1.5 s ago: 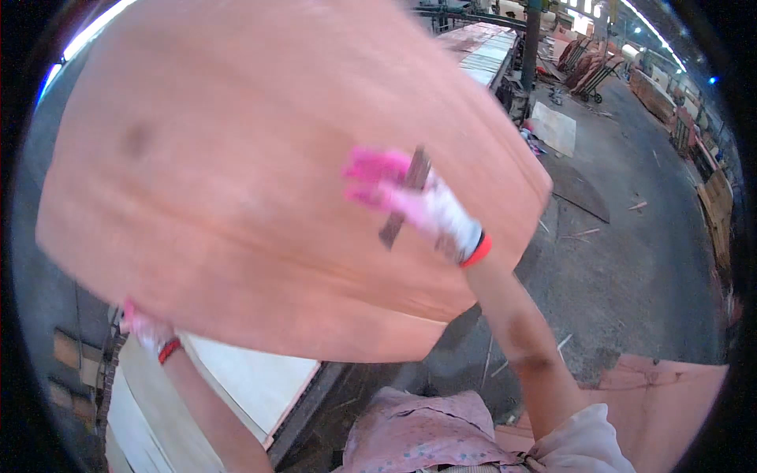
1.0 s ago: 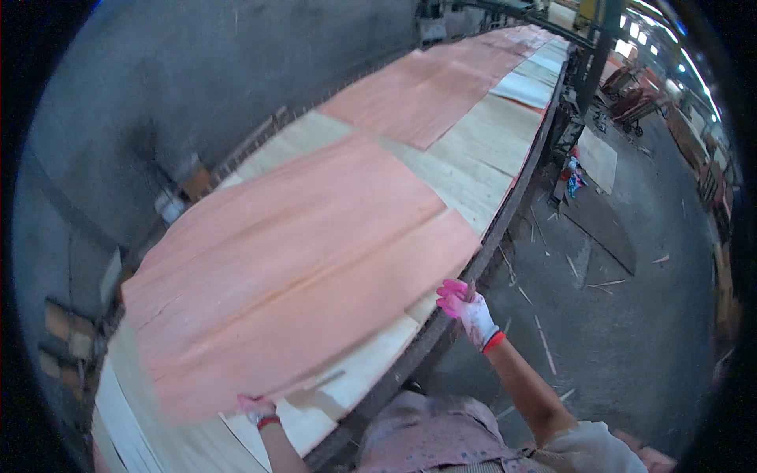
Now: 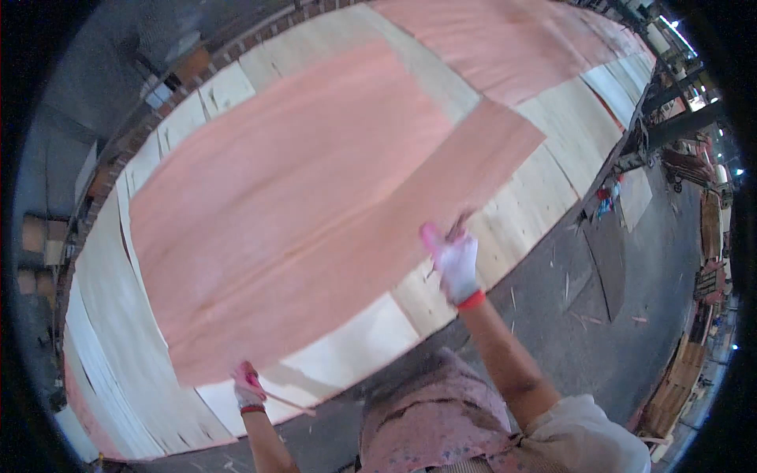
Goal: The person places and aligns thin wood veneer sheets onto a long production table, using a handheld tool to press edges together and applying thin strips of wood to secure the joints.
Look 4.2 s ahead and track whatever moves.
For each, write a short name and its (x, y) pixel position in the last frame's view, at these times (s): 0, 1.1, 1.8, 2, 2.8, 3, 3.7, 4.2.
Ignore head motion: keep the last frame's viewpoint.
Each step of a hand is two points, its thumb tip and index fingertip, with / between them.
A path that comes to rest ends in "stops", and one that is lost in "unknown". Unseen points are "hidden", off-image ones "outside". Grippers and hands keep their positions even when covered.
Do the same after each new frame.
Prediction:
pink veneer sheet: (313, 219) (246, 8) (323, 125) (326, 127) (331, 122) (325, 123) (271, 145) (257, 165)
flat metal knife: (450, 240) outside (430, 164) (434, 165) (441, 165) (435, 162) (444, 152) (427, 219)
short thin veneer strip: (282, 401) (104, 315) (299, 270) (299, 276) (311, 288) (311, 289) (320, 271) (385, 429)
left hand: (236, 361)/(243, 361) (44, 286)/(55, 276) (256, 260)/(259, 265) (258, 262)/(260, 262) (266, 259)/(274, 263) (270, 262)/(276, 266) (277, 252)/(290, 254) (347, 413)/(345, 407)
right hand: (431, 232)/(435, 236) outside (434, 142)/(431, 143) (440, 145)/(437, 145) (444, 140)/(442, 142) (446, 138)/(443, 143) (456, 127)/(450, 137) (418, 204)/(413, 192)

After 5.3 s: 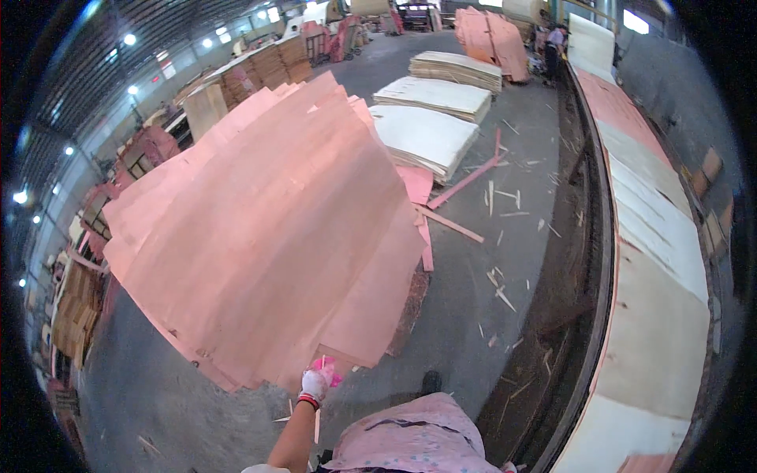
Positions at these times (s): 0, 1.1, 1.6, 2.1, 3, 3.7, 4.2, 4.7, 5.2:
pink veneer sheet with a notch: (284, 236) (274, 226) (280, 218) (307, 232) (413, 170) (669, 144) (720, 273) (696, 308) (691, 325)
flat metal knife: hidden hidden hidden hidden (365, 194) (638, 155) (698, 268) (656, 328) (648, 337)
short thin veneer strip: (318, 408) hidden hidden hidden hidden hidden hidden (647, 265) (648, 281)
left hand: (331, 364)/(334, 359) (165, 217)/(161, 224) (200, 265)/(198, 264) (269, 341)/(266, 328) (205, 317)/(202, 295) (548, 191)/(548, 184) (651, 208)/(665, 204) (661, 253)/(662, 257) (658, 262)/(656, 265)
right hand: (507, 451)/(502, 455) (531, 394)/(521, 403) (452, 262)/(449, 268) (349, 214)/(346, 215) (327, 201)/(338, 207) (628, 148)/(628, 149) (699, 256)/(703, 258) (666, 338)/(663, 337) (656, 344)/(653, 345)

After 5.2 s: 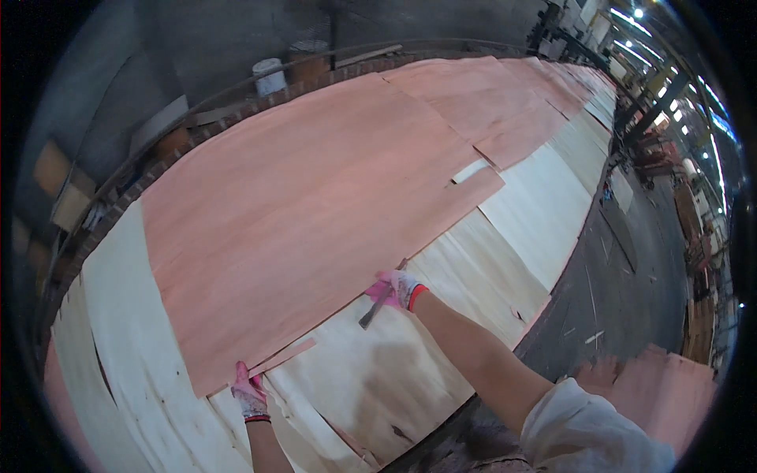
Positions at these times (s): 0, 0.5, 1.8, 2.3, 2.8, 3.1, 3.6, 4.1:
flat metal knife: (382, 296) (387, 297) (385, 383) (374, 374) (373, 358) (407, 409) outside outside
short thin veneer strip: (279, 358) (294, 367) (318, 369) (277, 457) outside hidden hidden hidden
left hand: (236, 364)/(240, 361) (247, 365)/(248, 365) (253, 380)/(252, 368) outside/(229, 463) outside outside outside outside
right hand: (379, 273)/(376, 275) (387, 265)/(385, 274) (369, 377)/(367, 351) (348, 368)/(352, 349) (374, 361)/(376, 351) (406, 420)/(406, 411) outside outside

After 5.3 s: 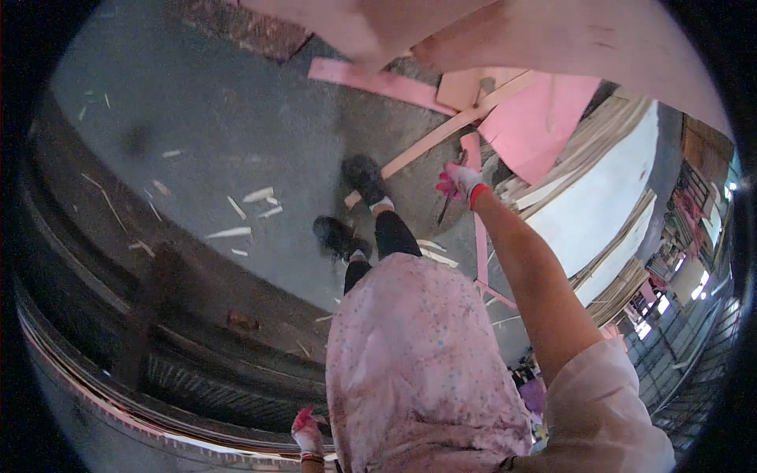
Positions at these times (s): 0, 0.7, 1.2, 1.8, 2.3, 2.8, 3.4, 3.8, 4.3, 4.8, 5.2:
flat metal knife: (451, 192) (417, 165) (398, 128) (344, 210) (276, 327) outside hidden hidden hidden hidden hidden
long peach veneer strip: (444, 132) (428, 135) (381, 109) (321, 179) (268, 399) hidden hidden hidden hidden hidden hidden
left hand: (308, 417)/(307, 410) (300, 389)/(298, 377) (372, 432)/(380, 425) (378, 438)/(367, 422) outside/(277, 463) unknown
right hand: (443, 165)/(445, 167) (413, 134)/(416, 138) (395, 104)/(393, 105) (330, 182)/(335, 184) (188, 388)/(200, 400) unknown

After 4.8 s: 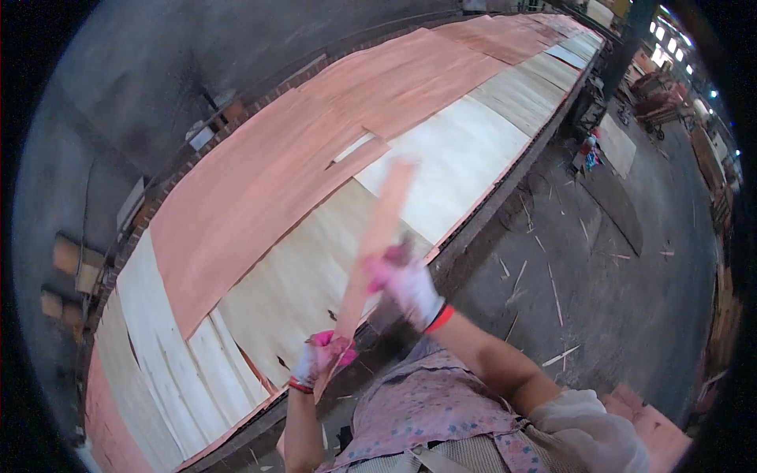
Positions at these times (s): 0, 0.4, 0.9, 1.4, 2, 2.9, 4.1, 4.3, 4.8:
flat metal knife: (396, 278) (366, 284) (384, 230) (360, 280) (352, 293) (322, 237) (329, 127) (344, 155) (334, 181)
long peach veneer strip: (361, 290) (315, 294) (343, 291) (335, 304) (335, 299) (311, 280) (339, 343) (344, 335) (350, 327)
peach veneer patch piece: hidden hidden hidden hidden hidden (325, 250) (349, 141) (351, 132) (352, 147)
left hand: (343, 340)/(348, 340) (291, 318)/(296, 313) (327, 335)/(322, 334) (327, 310)/(324, 314) (334, 303)/(330, 314) (296, 259)/(303, 264) (332, 339)/(336, 349) (338, 331)/(343, 337) (349, 321)/(351, 328)
right hand: (371, 259)/(371, 262) (356, 257)/(353, 261) (375, 207)/(379, 211) (363, 286)/(371, 286) (354, 293)/(358, 294) (306, 246)/(310, 253) (323, 126)/(317, 116) (332, 156)/(327, 150) (321, 180)/(322, 169)

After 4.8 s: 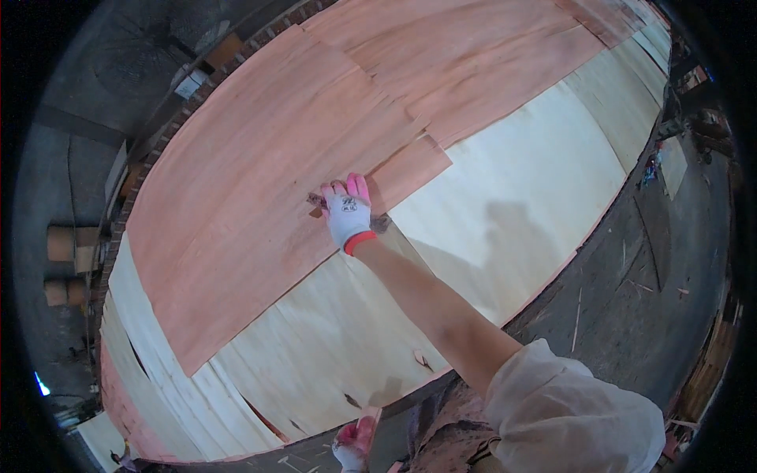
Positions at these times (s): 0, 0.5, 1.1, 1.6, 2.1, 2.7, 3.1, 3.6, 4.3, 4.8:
flat metal knife: (348, 212) (403, 175) hidden hidden hidden outside outside outside outside outside
long peach veneer strip: (367, 428) (385, 427) outside outside outside outside outside outside outside outside
peach veneer patch piece: (378, 154) (357, 171) (357, 171) (357, 171) hidden hidden hidden hidden hidden hidden
left hand: (366, 422)/(367, 428) (389, 424)/(379, 427) (401, 438)/(394, 437) outside outside outside outside outside outside outside
right hand: (327, 208)/(328, 189) (409, 155)/(406, 152) (399, 430)/(391, 420) outside outside outside outside outside outside outside

